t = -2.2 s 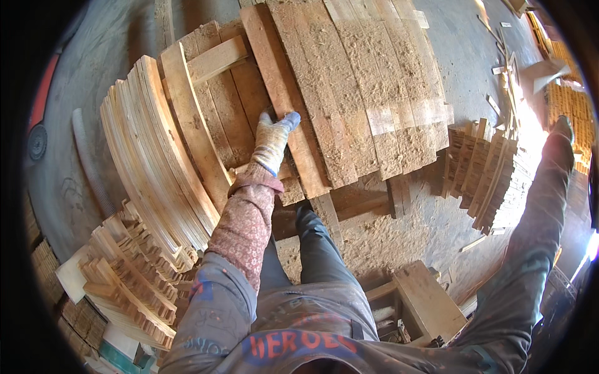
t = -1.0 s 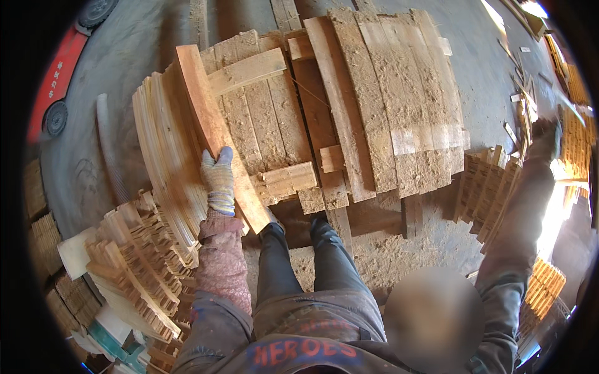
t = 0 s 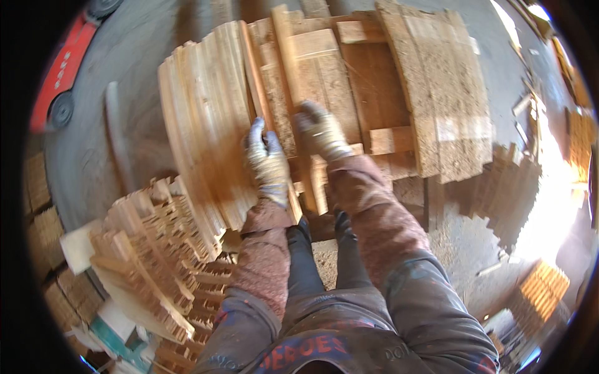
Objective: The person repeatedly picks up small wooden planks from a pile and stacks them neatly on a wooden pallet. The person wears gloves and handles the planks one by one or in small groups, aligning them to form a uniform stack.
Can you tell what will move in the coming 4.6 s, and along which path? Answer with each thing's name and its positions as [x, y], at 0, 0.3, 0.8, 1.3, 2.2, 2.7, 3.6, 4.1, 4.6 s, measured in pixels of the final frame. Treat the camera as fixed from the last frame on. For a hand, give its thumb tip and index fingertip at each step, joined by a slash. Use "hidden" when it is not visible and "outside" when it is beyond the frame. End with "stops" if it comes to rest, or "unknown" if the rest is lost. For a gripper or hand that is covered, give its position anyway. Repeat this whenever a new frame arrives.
wooden plank: [298, 108] [265, 119] [269, 114] [269, 114] [269, 114] hidden hidden hidden hidden
small bunch of planks: hidden [396, 83] [372, 97] [366, 87] [327, 110] [264, 124] hidden hidden hidden
small bunch of planks: hidden hidden [433, 82] [392, 93] [369, 113] [324, 100] [285, 105] stops
left hand: [272, 133]/[255, 119] [281, 151]/[269, 123] [390, 135]/[375, 123] [381, 138]/[363, 119] [335, 135]/[326, 129] [199, 160]/[182, 149] [178, 174]/[169, 174] [185, 169]/[172, 171] [185, 169]/[174, 171]
right hand: [297, 116]/[295, 111] [360, 101]/[380, 70] [404, 94]/[412, 83] [389, 108]/[395, 97] [366, 95]/[367, 98] [303, 117]/[326, 100] [446, 85]/[450, 78] [413, 108]/[434, 85] [531, 104]/[540, 90]

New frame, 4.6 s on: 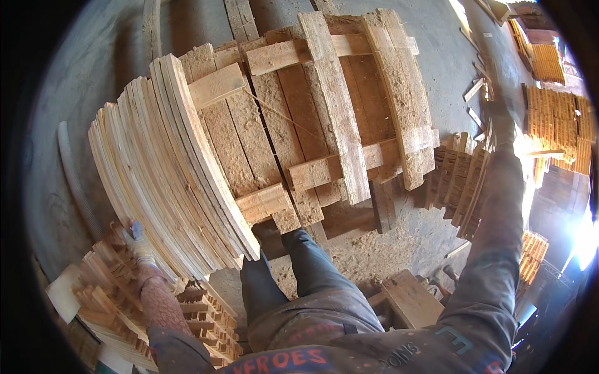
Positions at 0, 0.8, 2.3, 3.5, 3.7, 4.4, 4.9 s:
large bundle of wooden planks: [167, 178] [167, 178] [208, 171] [125, 336] [128, 334] [90, 316] [90, 316]
sawdust-covered planks: [339, 105] [392, 77] hidden hidden hidden hidden hidden
left hand: [129, 228]/[121, 229] [135, 225]/[128, 226] [160, 238]/[146, 209] [141, 368]/[145, 366] [141, 367]/[146, 367] outside unknown
right hand: [468, 104]/[480, 88] [390, 114]/[407, 85] [223, 180]/[224, 166] [95, 350]/[84, 334] [98, 349]/[86, 334] unknown

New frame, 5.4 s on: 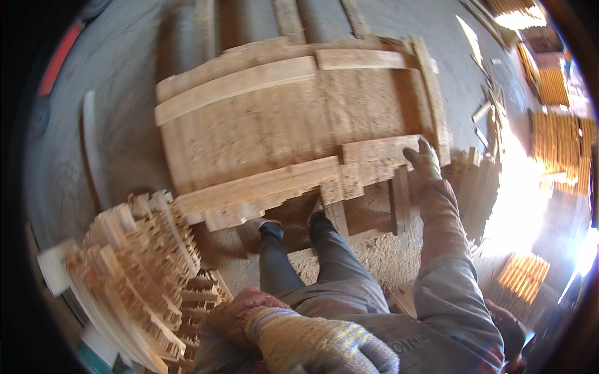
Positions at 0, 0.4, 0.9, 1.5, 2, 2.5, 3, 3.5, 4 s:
wooden spacer plank: [257, 187] [243, 193] [228, 108] [241, 85] [221, 112] hidden hidden hidden hidden
wooden spacer plank: [234, 86] [234, 86] [234, 86] [243, 90] [236, 115] hidden hidden hidden hidden
wooden spacer planks: [382, 151] [350, 163] [363, 156] [393, 124] [293, 122] [255, 134] hidden hidden hidden
wooden spacer plank: [363, 59] [363, 59] [363, 59] [363, 59] [363, 59] [363, 59] [343, 48] [279, 119] hidden
left hand: outside [276, 217]/[263, 174] [230, 126]/[230, 88] [239, 100]/[246, 60] [238, 103]/[234, 100] [278, 119]/[245, 90] [274, 121]/[242, 96] [282, 116]/[246, 91] [268, 112]/[246, 93]
right hand: [403, 151]/[419, 139] [421, 113]/[443, 105] [416, 161]/[420, 129] [413, 165]/[427, 131] [291, 125]/[300, 109] [348, 93]/[349, 66] [365, 75]/[365, 50] [293, 115]/[290, 113] [428, 93]/[441, 97]

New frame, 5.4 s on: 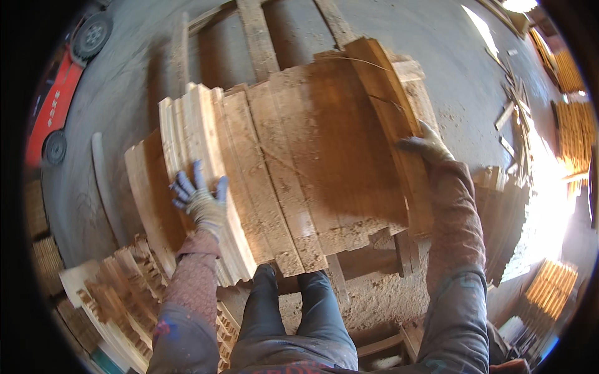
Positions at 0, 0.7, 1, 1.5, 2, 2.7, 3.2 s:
bundle of wooden planks: [204, 182] [214, 187] [218, 190] [165, 219] [173, 216] stops
bunch of dusty planks: [393, 131] [226, 186] hidden hidden hidden hidden hidden
sawdust-covered planks: hidden [346, 153] [346, 153] [346, 153] [346, 153] [346, 138] [330, 154]
left hand: [223, 181]/[194, 163] [196, 191]/[173, 185] [209, 202]/[192, 194] [158, 239]/[153, 231] [172, 233]/[150, 220] [311, 185]/[269, 172] [309, 183]/[270, 170]
right hand: [399, 143]/[406, 119] [237, 193]/[273, 172] [238, 201]/[253, 184] [183, 239]/[206, 200] [362, 157]/[393, 139] [354, 141]/[353, 134] [337, 165]/[338, 142]

